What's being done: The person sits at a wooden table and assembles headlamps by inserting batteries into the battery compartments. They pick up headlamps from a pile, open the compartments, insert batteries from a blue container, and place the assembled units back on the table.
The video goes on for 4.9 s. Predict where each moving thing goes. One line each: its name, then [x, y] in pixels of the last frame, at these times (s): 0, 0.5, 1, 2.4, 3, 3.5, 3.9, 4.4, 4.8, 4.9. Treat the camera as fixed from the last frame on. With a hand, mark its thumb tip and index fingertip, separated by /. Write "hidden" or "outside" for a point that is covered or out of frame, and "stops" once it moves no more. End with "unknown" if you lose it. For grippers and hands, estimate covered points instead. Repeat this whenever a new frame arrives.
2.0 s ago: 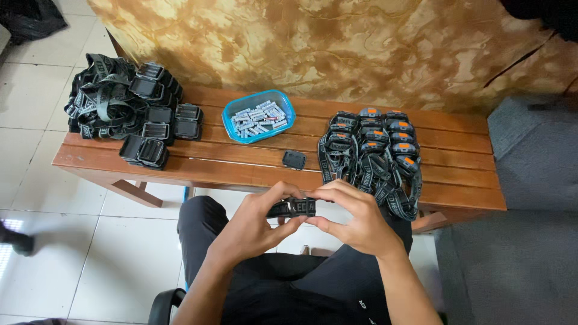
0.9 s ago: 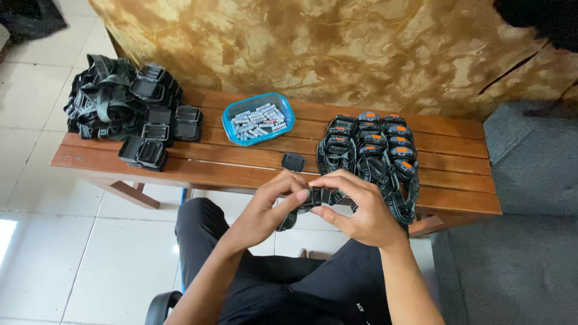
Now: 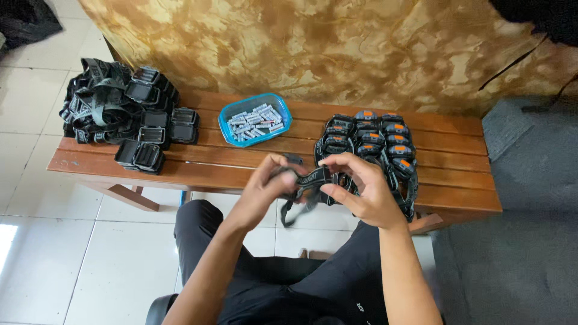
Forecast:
black LED headlight strap: [308, 183] [312, 188] [311, 194] [300, 215] [348, 204] [355, 222] [338, 201] [330, 200] [329, 218] [324, 224]
black headlamp with orange button: [292, 161] [292, 161] [292, 161] [292, 161] [292, 161] [284, 168] [290, 183] [293, 194] [286, 197] [291, 202]
left hand: [294, 179]/[289, 168] [294, 200]/[294, 181] [284, 184]/[285, 201] [258, 186]/[258, 182] [285, 178]/[278, 162] [299, 176]/[278, 160] [310, 192]/[294, 174] [314, 204]/[300, 183] [305, 209]/[293, 184] [311, 221]/[299, 188]
right hand: [326, 186]/[325, 164] [339, 186]/[338, 164] [334, 197]/[333, 177] [332, 235]/[338, 231] [346, 202]/[343, 204] [365, 195]/[360, 209] [346, 189]/[335, 186] [336, 195]/[340, 196] [325, 211]/[319, 218] [326, 211]/[324, 224]

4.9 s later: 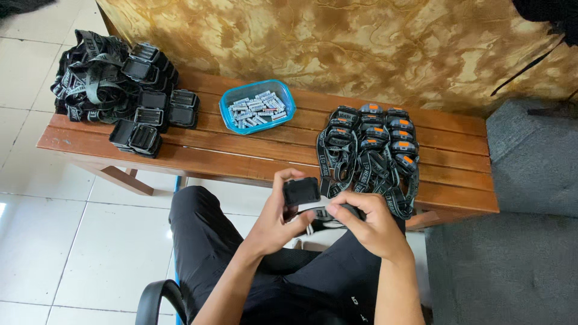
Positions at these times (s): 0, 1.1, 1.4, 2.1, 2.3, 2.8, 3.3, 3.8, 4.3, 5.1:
black LED headlight strap: [327, 216] [330, 213] [331, 214] [323, 217] [320, 218] [332, 217] [327, 225] [317, 225] [304, 216] [308, 227]
black headlamp with orange button: [301, 191] [300, 197] [300, 196] [299, 204] [295, 205] [296, 208] [305, 204] [310, 202] [325, 194] [328, 203]
left hand: [313, 212]/[303, 178] [312, 212]/[306, 182] [311, 209]/[308, 179] [310, 208]/[309, 195] [308, 199]/[306, 198] [305, 197]/[304, 204] [311, 203]/[308, 187] [312, 212]/[314, 194] [310, 209]/[302, 193] [302, 205]/[306, 213]
right hand: [330, 203]/[327, 216] [323, 203]/[322, 213] [323, 205]/[323, 213] [325, 206]/[330, 214] [324, 206]/[327, 213] [321, 212]/[326, 213] [319, 220]/[317, 195] [321, 212]/[319, 196] [335, 201]/[328, 182] [321, 212]/[320, 188]

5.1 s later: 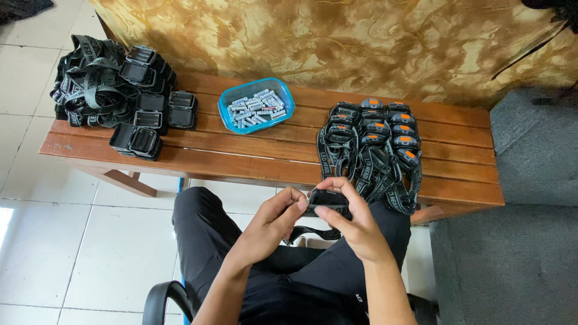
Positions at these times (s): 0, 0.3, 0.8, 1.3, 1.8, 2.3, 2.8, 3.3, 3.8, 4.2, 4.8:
black LED headlight strap: [310, 226] [307, 230] [307, 230] [306, 203] [308, 196] [296, 187] [304, 186] [341, 192] [367, 169] [345, 167] [336, 166]
black headlamp with orange button: [329, 202] [330, 205] [327, 210] [349, 195] [361, 175] [353, 186] [361, 181] [389, 173] [399, 156] [338, 136] [344, 144]
left hand: [303, 204]/[307, 212] [303, 203]/[306, 211] [301, 196]/[303, 204] [302, 213]/[297, 199] [284, 214]/[282, 199] [259, 190]/[251, 168] [266, 193]/[261, 176] [305, 212]/[305, 198] [334, 168]/[339, 147] [332, 171]/[335, 160] [329, 171]/[328, 164]
right hand: [322, 210]/[320, 186] [316, 213]/[323, 190] [318, 207]/[318, 195] [334, 197]/[341, 181] [346, 175]/[357, 159] [341, 188]/[356, 172] [346, 185]/[358, 167] [376, 177]/[392, 160] [386, 161]/[403, 141] [339, 143]/[346, 124] [346, 154]/[345, 138]

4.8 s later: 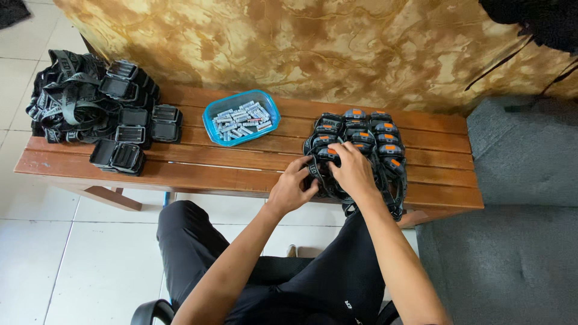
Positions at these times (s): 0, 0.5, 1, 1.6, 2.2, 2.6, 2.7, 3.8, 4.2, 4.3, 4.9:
black headlamp with open battery compartment: [115, 154] [115, 154] [115, 154] [115, 154] [115, 154] [115, 154] [115, 154] [115, 154] [112, 154] [111, 152] [267, 173]
left hand: [315, 181]/[314, 174] [316, 158]/[316, 146] [329, 170]/[310, 135] [337, 163]/[313, 129] [336, 163]/[312, 130] [327, 160]/[310, 131] [326, 161]/[311, 134] [175, 145]/[165, 142] [140, 160]/[87, 146] [139, 159]/[85, 146] [273, 196]/[260, 153]
right hand: [331, 164]/[329, 148] [336, 165]/[334, 154] [340, 161]/[345, 147] [375, 164]/[402, 145] [377, 158]/[403, 138] [367, 172]/[370, 160] [370, 169]/[367, 159] [269, 169]/[272, 156] [270, 170]/[273, 160] [271, 170]/[273, 159] [278, 162]/[278, 162]

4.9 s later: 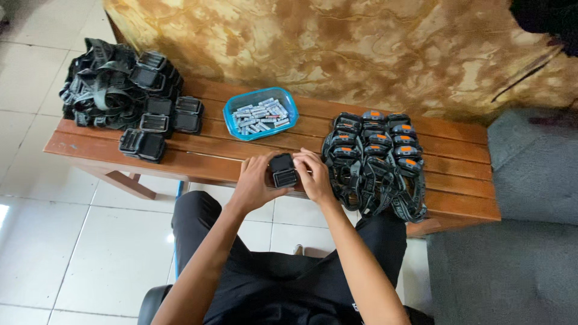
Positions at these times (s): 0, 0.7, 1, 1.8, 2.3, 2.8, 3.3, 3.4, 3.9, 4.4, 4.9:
black headlamp with open battery compartment: [283, 171] [289, 163] [290, 161] [290, 156] stops
left hand: [287, 193]/[277, 151] [278, 161]/[280, 148] [279, 156]/[283, 142] [280, 155]/[280, 140] [281, 155]/[279, 141] [242, 128]/[240, 125] [258, 121]/[252, 121] [266, 126]/[261, 125] [239, 128]/[238, 125] [239, 133]/[233, 117] [229, 118]/[225, 117]
right hand: [294, 161]/[293, 160] [294, 161]/[298, 153] [297, 161]/[301, 152] [293, 161]/[302, 148] [294, 159]/[301, 146] [302, 154]/[304, 149] [303, 154]/[304, 150] [303, 154]/[305, 150] [303, 155]/[304, 152] stops

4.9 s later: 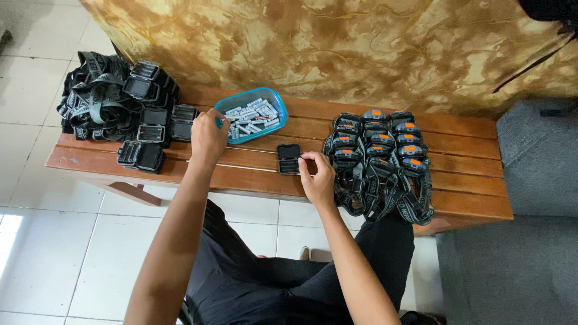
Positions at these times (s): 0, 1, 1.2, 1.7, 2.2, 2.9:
black headlamp with open battery compartment: [289, 159] [289, 159] [289, 159] [291, 156] [300, 156] [302, 161]
small white battery: [223, 120] [308, 157] [314, 157] [307, 159] [304, 161] [303, 163]
left hand: [226, 122]/[223, 121] [301, 170]/[286, 148] [304, 181]/[275, 148] [293, 176]/[284, 147] [295, 173]/[291, 145] [296, 178]/[294, 148]
right hand: [301, 159]/[302, 158] [313, 155]/[308, 150] [318, 155]/[313, 146] [302, 162]/[302, 154] [309, 156]/[311, 150] [306, 156]/[310, 155]

